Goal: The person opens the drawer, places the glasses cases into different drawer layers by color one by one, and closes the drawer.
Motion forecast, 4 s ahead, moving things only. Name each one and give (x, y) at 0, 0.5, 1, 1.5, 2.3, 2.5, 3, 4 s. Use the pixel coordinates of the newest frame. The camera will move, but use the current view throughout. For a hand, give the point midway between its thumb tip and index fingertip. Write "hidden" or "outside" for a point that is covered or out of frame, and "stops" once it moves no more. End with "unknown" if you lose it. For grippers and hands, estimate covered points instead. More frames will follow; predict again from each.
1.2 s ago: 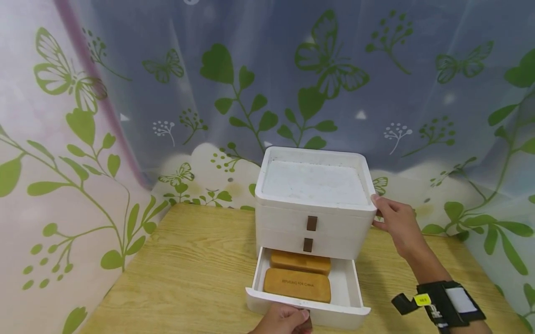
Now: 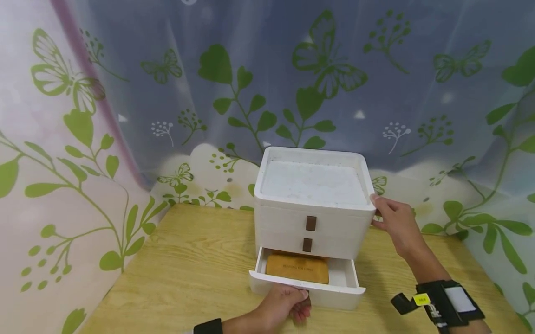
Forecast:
white plastic drawer with brown pull tab: (308, 284) (307, 279) (307, 275) (308, 268) (306, 262) stops
left hand: (308, 294) (307, 284) (307, 279) (307, 270) (308, 260) stops

